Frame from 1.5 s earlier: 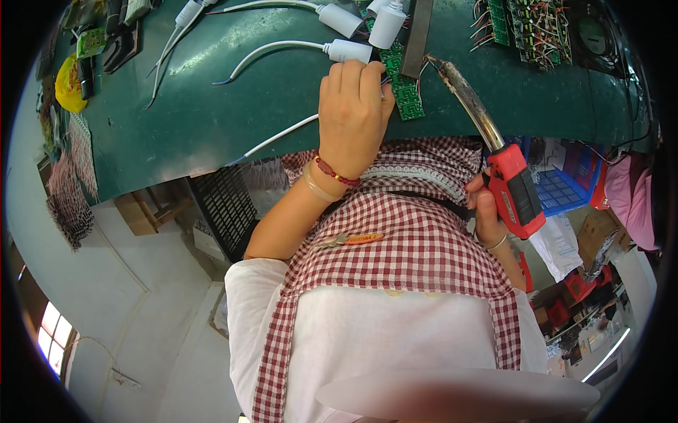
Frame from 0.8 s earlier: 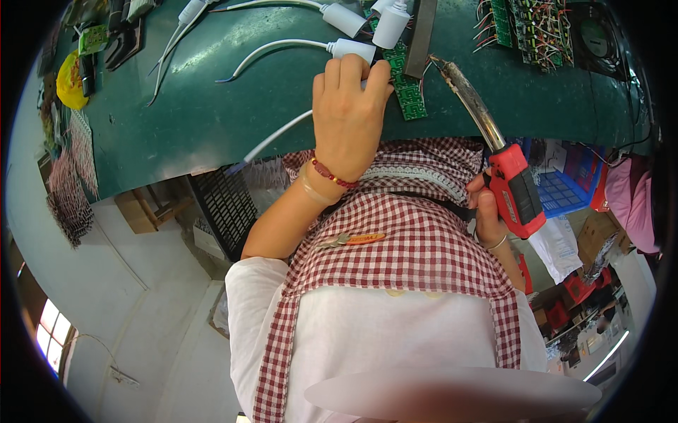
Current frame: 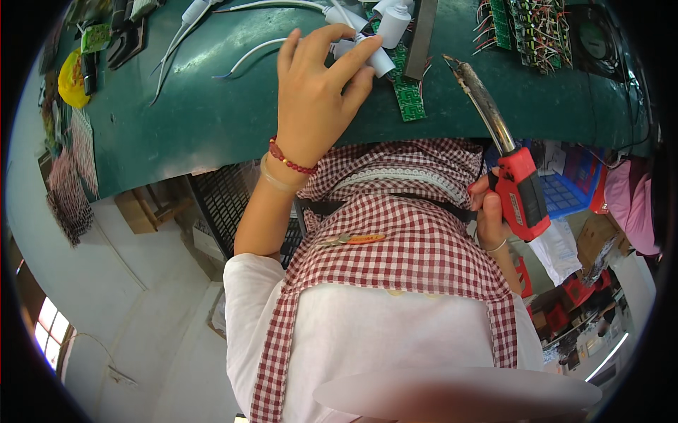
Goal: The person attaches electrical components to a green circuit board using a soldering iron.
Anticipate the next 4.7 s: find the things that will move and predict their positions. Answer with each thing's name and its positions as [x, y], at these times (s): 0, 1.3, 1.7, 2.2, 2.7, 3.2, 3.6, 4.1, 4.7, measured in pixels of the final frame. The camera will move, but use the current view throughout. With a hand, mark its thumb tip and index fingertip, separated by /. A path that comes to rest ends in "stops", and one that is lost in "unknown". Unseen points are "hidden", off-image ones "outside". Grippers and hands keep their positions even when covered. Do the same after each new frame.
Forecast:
red soldering gun: [517, 171] [503, 127] [506, 122] [542, 146] [503, 180] [490, 174] [493, 178] [487, 176] [495, 180]
white lamp socket with cable: hidden [414, 171] [412, 175] [368, 113] [369, 104] stops
left hand: [356, 68]/[376, 42] [419, 181]/[421, 143] [418, 188]/[429, 159] [382, 131]/[392, 103] [376, 110]/[393, 97] stops
right hand: [483, 197]/[488, 164] [452, 176]/[475, 128] [451, 165]/[468, 135] [476, 163]/[493, 137] [479, 209]/[482, 173] [467, 201]/[467, 192] [469, 204]/[472, 185] [463, 203]/[466, 189] [469, 205]/[471, 188]

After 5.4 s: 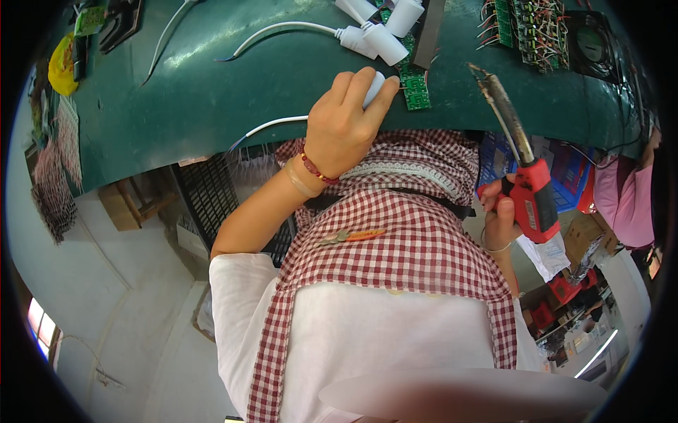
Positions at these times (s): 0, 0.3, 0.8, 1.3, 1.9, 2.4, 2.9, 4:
red soldering gun: [532, 180] [604, 210] [634, 130] [648, 172] [539, 180] [492, 167] [487, 166] [485, 169]
white lamp socket with cable: [373, 89] [365, 89] [348, 90] [360, 81] [367, 83] [364, 77] [367, 75] hidden
left hand: [375, 103]/[391, 78] [376, 99]/[393, 82] [370, 96]/[385, 81] [376, 94]/[393, 77] [379, 95]/[392, 80] [389, 85]/[390, 78] [388, 86]/[389, 81] unknown
right hand: [505, 202]/[509, 172] [583, 218]/[585, 187] [628, 132]/[624, 129] [634, 156]/[631, 149] [513, 203]/[517, 173] [473, 196]/[468, 198] [465, 196]/[463, 183] [464, 196]/[464, 185]

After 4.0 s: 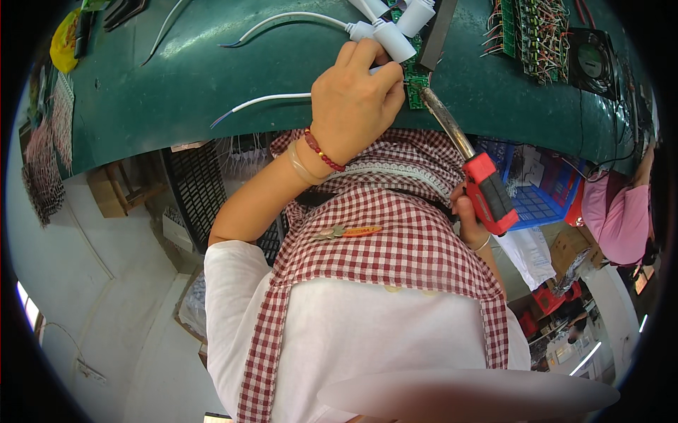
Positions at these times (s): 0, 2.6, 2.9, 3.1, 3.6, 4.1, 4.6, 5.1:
red soldering gun: [480, 172] [491, 176] [491, 176] [492, 175] [501, 172] [508, 180] [491, 185] [479, 185]
white lamp socket with cable: [164, 23] [164, 23] [164, 23] [164, 23] [159, 37] [380, 110] [381, 103] [384, 100]
right hand: [458, 198]/[458, 187] [462, 201]/[471, 174] [463, 200]/[470, 174] [463, 200]/[471, 173] [476, 196]/[483, 169] [482, 202]/[486, 172] [462, 212]/[469, 182] [455, 209]/[457, 193]

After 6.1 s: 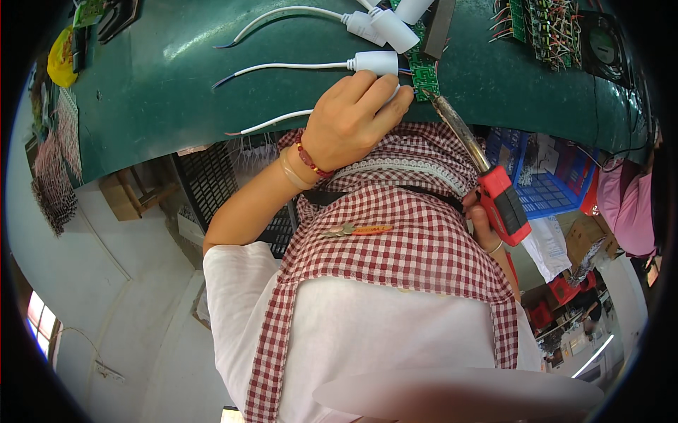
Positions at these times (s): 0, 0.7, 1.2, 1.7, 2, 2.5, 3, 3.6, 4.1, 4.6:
white lamp socket with cable: [392, 94] [390, 97] [393, 94] [369, 98] [369, 98] [372, 98] [391, 98] [371, 97] [310, 101] [309, 101]

